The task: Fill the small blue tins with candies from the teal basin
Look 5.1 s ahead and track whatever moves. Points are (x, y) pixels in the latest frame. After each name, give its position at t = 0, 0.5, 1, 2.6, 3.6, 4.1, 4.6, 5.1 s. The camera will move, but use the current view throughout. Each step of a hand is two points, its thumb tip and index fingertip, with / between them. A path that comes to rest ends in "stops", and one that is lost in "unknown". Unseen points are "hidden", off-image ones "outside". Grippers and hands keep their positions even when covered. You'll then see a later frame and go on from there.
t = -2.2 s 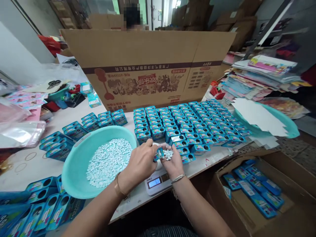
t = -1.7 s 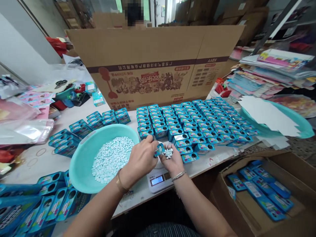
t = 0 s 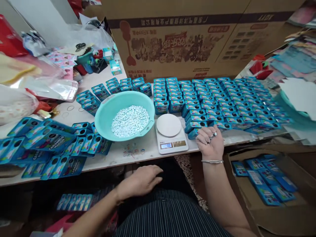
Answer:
small blue tin: hidden hidden hidden hidden (64, 103) (176, 107) (173, 116) (171, 115)
small blue tin: hidden hidden hidden hidden (62, 117) (170, 115) (154, 134) (139, 152)
handful of pale blue candies: (211, 136) (213, 152) (185, 151) (145, 161) (189, 151) (216, 145) (214, 138) (212, 132)
left hand: (160, 176)/(164, 171) (159, 165)/(156, 168) (149, 170)/(152, 166) (121, 176)/(125, 167) (70, 119)/(49, 91) (175, 120)/(178, 101) (170, 121)/(176, 111) (132, 155)/(142, 145)
right hand: (212, 125)/(215, 135) (211, 140)/(217, 153) (180, 140)/(187, 147) (141, 151)/(145, 155) unknown

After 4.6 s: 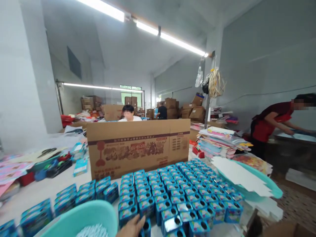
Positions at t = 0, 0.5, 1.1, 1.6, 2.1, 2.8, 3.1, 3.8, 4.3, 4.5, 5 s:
small blue tin: (145, 228) (139, 230) (139, 230) (145, 227) (141, 226) (138, 221) (139, 229) (138, 232) (138, 232) (138, 232) (140, 230)
handful of pale blue candies: outside outside (186, 236) (170, 223) outside outside (176, 230) outside outside outside outside
left hand: outside/(147, 216) outside outside outside/(141, 220) (138, 233)/(146, 217) (138, 230)/(138, 212) (137, 234)/(137, 221) outside outside outside outside/(137, 224)
right hand: (204, 215)/(204, 225) (182, 224)/(191, 236) (179, 218)/(187, 229) (170, 202)/(172, 212) (161, 220)/(162, 231) (161, 214)/(163, 225) (172, 211)/(176, 222) outside outside outside (174, 236)/outside

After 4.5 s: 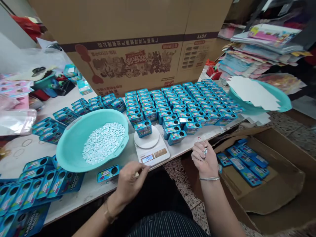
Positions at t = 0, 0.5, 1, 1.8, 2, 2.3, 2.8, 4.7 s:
small blue tin: (143, 129) (145, 128) (149, 131) (145, 131) (144, 129) (148, 133) (27, 146) (27, 146)
handful of pale blue candies: (205, 151) (167, 142) (159, 132) (157, 129) (164, 127) (174, 124) (178, 123) (181, 121)
left hand: (147, 167)/(147, 171) (144, 132)/(142, 125) (142, 131)/(152, 123) (141, 129)/(147, 122) (141, 128)/(142, 120) (143, 135)/(142, 124) (141, 130)/(123, 101) (57, 108)/(49, 97)
right hand: (203, 140)/(207, 148) (172, 132)/(170, 135) (162, 123)/(161, 124) (160, 119)/(159, 122) unknown

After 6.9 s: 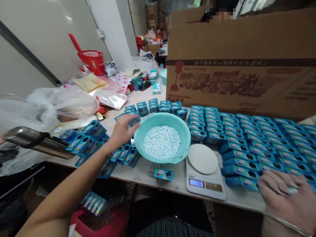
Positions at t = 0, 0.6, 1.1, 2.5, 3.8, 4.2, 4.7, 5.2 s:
small blue tin: (163, 174) (169, 183) (213, 157) (213, 154) (215, 155) (213, 155) (217, 155) (227, 154)
handful of pale blue candies: (291, 190) (277, 192) (254, 172) (234, 150) (268, 161) (258, 157) (241, 156) (235, 160)
left hand: (140, 128)/(139, 120) (164, 185)/(172, 179) (212, 163)/(216, 153) (212, 159)/(212, 142) (207, 155)/(205, 138) (211, 160)/(211, 144) (221, 156)/(222, 150) (228, 157)/(227, 158)
right hand: (284, 174)/(296, 186) (276, 175)/(285, 186) (258, 157)/(262, 166) (245, 133)/(237, 143) (272, 146)/(273, 159) (265, 142)/(262, 155) (252, 146)/(250, 154) (242, 151)/(244, 157)

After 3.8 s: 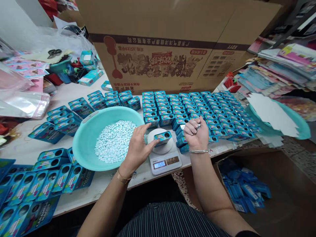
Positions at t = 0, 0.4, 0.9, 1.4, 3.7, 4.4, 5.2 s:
small blue tin: (162, 138) (162, 137) (165, 136) (171, 132) hidden (51, 137) (51, 137)
small blue tin: hidden hidden hidden hidden (74, 177) (126, 172) (162, 136)
handful of pale blue candies: (197, 126) (192, 126) (183, 129) (179, 134) (187, 132) (193, 136) (191, 135)
left hand: (158, 139)/(153, 124) (163, 141)/(161, 127) (169, 135)/(169, 130) (174, 133)/(174, 134) (84, 180)/(68, 166) (121, 177)/(124, 165) (122, 145)/(89, 126)
right hand: (198, 115)/(199, 124) (194, 113)/(194, 123) (188, 118)/(187, 125) (183, 125)/(184, 129) (189, 126)/(192, 131) (195, 126)/(197, 132) (196, 124)/(195, 130)

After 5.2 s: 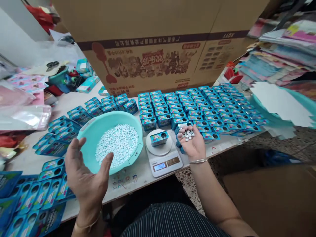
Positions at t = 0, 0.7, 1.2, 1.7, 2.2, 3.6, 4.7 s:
small blue tin: (159, 138) (159, 138) (160, 138) (113, 128) (94, 138) (157, 140) (160, 136)
handful of pale blue candies: (188, 134) (189, 131) (183, 137) (134, 129) (113, 139) (200, 132) (185, 128)
left hand: (113, 153)/(76, 137) (132, 155)/(121, 140) (160, 142)/(159, 135) (107, 133)/(115, 124) (85, 144)/(97, 140) (150, 142)/(114, 113) (162, 134)/(162, 126)
right hand: (193, 122)/(191, 129) (190, 121)/(190, 126) (188, 128)/(186, 132) (139, 121)/(136, 124) (116, 129)/(114, 133) (203, 123)/(203, 126) (188, 115)/(186, 121)

